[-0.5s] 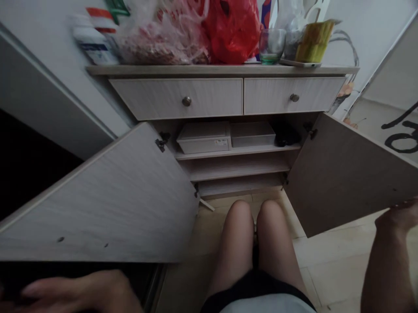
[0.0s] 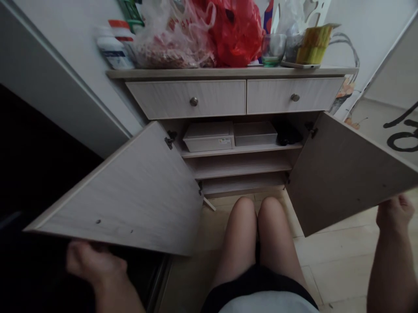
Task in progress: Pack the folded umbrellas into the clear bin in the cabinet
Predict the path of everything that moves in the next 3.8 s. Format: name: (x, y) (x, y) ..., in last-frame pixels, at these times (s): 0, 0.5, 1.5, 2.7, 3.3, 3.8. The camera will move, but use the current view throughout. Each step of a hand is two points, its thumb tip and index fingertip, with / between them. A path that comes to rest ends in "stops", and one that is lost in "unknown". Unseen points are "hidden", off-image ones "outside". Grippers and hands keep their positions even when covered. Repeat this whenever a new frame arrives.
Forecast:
wood-grain cabinet door: (134, 198) (190, 179) (209, 159) stops
wood-grain cabinet door: (343, 172) (315, 169) (281, 154) (281, 148) stops
left hand: (87, 235)/(98, 233) (190, 199)/(187, 196) (239, 151)/(239, 151) (241, 140)/(240, 140) (242, 157)/(240, 151) (249, 182)/(250, 186)
right hand: (383, 184)/(383, 195) (330, 186)/(327, 182) (259, 146)/(259, 150) (251, 135)/(252, 139) (251, 139)/(254, 137) (255, 180)/(254, 182)

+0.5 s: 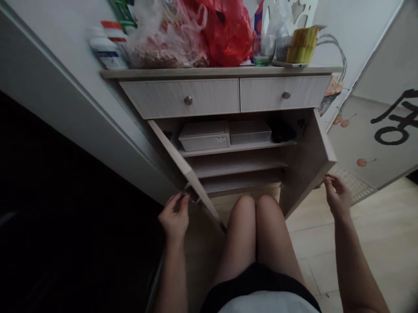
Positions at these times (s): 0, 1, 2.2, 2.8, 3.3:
wood-grain cabinet door: (186, 178) (205, 157) stops
wood-grain cabinet door: (307, 163) (275, 150) (275, 145) stops
left hand: (187, 195)/(184, 193) (234, 149)/(234, 149) (236, 138)/(235, 138) (238, 154)/(236, 149) (245, 178)/(246, 183)
right hand: (321, 178)/(318, 174) (253, 143)/(254, 147) (245, 133)/(247, 137) (246, 137)/(249, 135) (251, 177)/(250, 179)

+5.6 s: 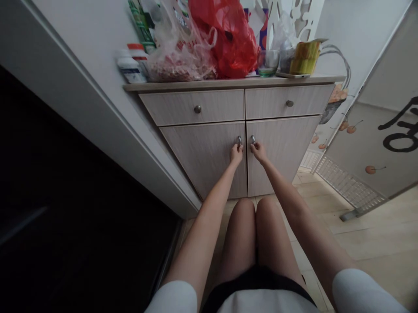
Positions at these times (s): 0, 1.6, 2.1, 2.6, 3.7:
wood-grain cabinet door: (210, 160) (145, 197) (136, 194) stops
wood-grain cabinet door: (279, 155) (342, 173) (345, 169) stops
clear plastic bin: hidden (255, 137) (255, 137) (255, 137) (256, 187)
left hand: (242, 146)/(244, 149) (131, 233)/(116, 227) (237, 148)/(238, 149) (238, 140)/(240, 144) (231, 202)/(234, 203)
right hand: (249, 142)/(249, 146) (362, 184)/(353, 178) (280, 143)/(277, 143) (273, 138)/(272, 140) (283, 196)/(283, 198)

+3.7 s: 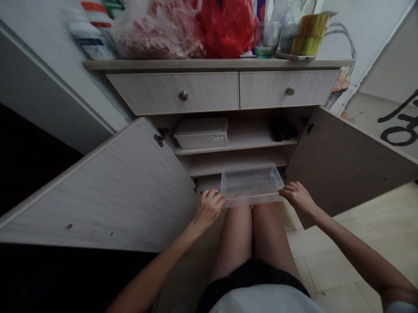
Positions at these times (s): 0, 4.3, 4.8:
dark plaid folded umbrella: hidden (278, 131) (264, 146)
left hand: (225, 200)/(228, 202) (217, 193)/(220, 191) (217, 193)/(220, 190)
right hand: (280, 192)/(279, 195) (277, 140)/(283, 134) (277, 152)/(282, 150)

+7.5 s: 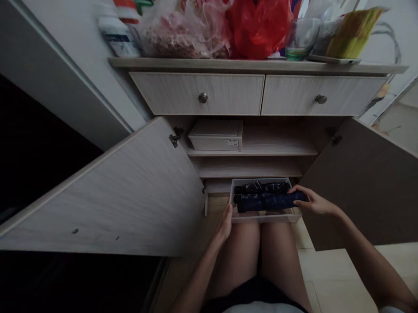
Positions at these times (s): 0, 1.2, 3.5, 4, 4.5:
white plastic drawer housing: (217, 136) (217, 136) (218, 160) (221, 160) (236, 162)
clear plastic bin: (265, 201) (266, 202) (304, 181) hidden hidden
navy blue folded umbrella: (272, 203) (292, 172) stops
left hand: (230, 203)/(233, 198) (232, 204)/(234, 197) (184, 165)/(192, 165) (185, 165)/(194, 165) (200, 165)/(207, 166)
right hand: (293, 201)/(290, 195) (290, 191)/(282, 192) (334, 179)/(324, 178) unknown

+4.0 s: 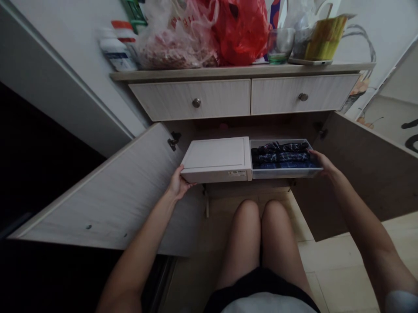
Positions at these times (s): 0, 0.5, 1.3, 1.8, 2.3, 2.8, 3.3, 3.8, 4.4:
white plastic drawer housing: (217, 159) (231, 160) (250, 156) (250, 142) (251, 141) (251, 140) (250, 136) (249, 134) (248, 132)
left hand: (184, 165)/(192, 166) (198, 165)/(205, 166) (228, 162)/(225, 159) (234, 150)/(230, 148) (236, 149)/(223, 142) (244, 161)/(237, 147) (245, 152)/(237, 140) (244, 144)/(238, 133) (243, 141)/(237, 129)

